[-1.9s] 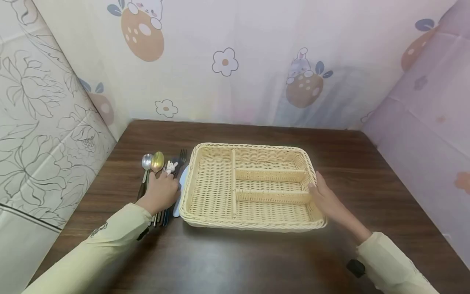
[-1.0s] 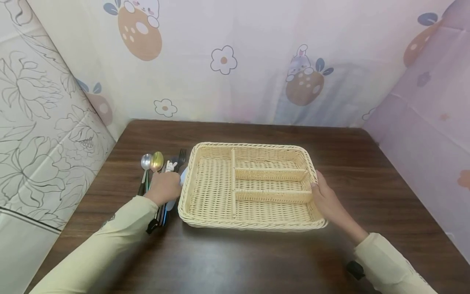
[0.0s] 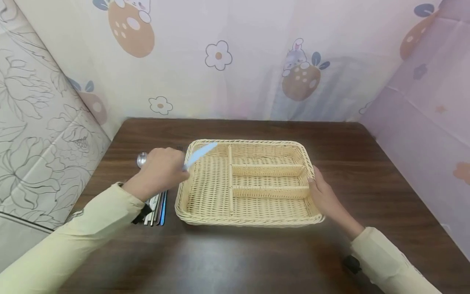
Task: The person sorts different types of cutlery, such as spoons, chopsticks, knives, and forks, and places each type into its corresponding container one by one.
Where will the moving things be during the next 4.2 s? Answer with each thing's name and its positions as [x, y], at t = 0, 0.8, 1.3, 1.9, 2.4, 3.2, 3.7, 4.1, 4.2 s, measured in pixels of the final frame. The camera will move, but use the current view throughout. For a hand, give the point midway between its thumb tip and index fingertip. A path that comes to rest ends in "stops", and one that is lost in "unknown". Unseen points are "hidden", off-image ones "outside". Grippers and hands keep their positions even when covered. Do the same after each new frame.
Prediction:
light blue plastic knife: [188, 163] [272, 198] [279, 206] [282, 207] [270, 207] stops
spoon with pink bunny handle: [161, 175] [161, 175] [161, 175] [161, 175] [161, 175] [157, 178] [156, 174] [169, 146] [183, 138]
left hand: [185, 172] [266, 200] [277, 203] [277, 206] [218, 171] [161, 186] [160, 178] [178, 149] [189, 143]

